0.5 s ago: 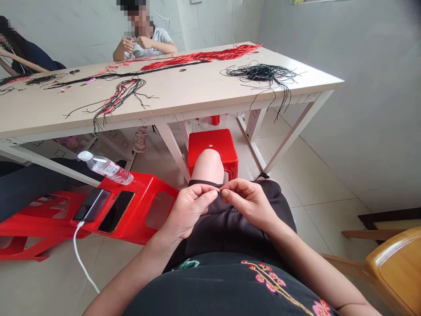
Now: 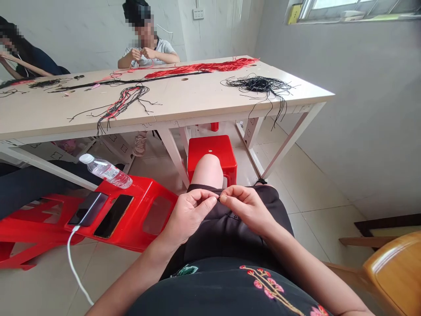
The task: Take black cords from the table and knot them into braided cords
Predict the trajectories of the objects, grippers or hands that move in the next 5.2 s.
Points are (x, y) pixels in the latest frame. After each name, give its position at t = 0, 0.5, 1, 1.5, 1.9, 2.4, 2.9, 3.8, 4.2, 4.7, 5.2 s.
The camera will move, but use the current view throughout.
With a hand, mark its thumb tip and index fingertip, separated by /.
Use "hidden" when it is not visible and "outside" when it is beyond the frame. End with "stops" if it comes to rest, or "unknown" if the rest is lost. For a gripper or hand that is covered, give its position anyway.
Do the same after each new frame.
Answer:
short black cord: (218, 197) (220, 197) (217, 200) (219, 199) (211, 204) (212, 202) (218, 192) (216, 196) (217, 198) (217, 199) (214, 203)
left hand: (217, 197)/(219, 198) (218, 197)/(221, 197) (216, 202)/(219, 200) (222, 204)/(224, 198) (208, 206)/(209, 214) (214, 207)/(213, 203) (215, 195)/(212, 191) (214, 198)/(210, 194) (216, 199)/(209, 194) (219, 203)/(216, 200) (213, 207)/(211, 208)
right hand: (219, 197)/(222, 204) (221, 197)/(223, 202) (219, 199)/(221, 205) (223, 196)/(227, 206) (213, 204)/(215, 214) (216, 204)/(213, 206) (220, 195)/(223, 201) (220, 199)/(219, 202) (220, 201)/(220, 203) (219, 200)/(215, 201) (220, 199)/(218, 207)

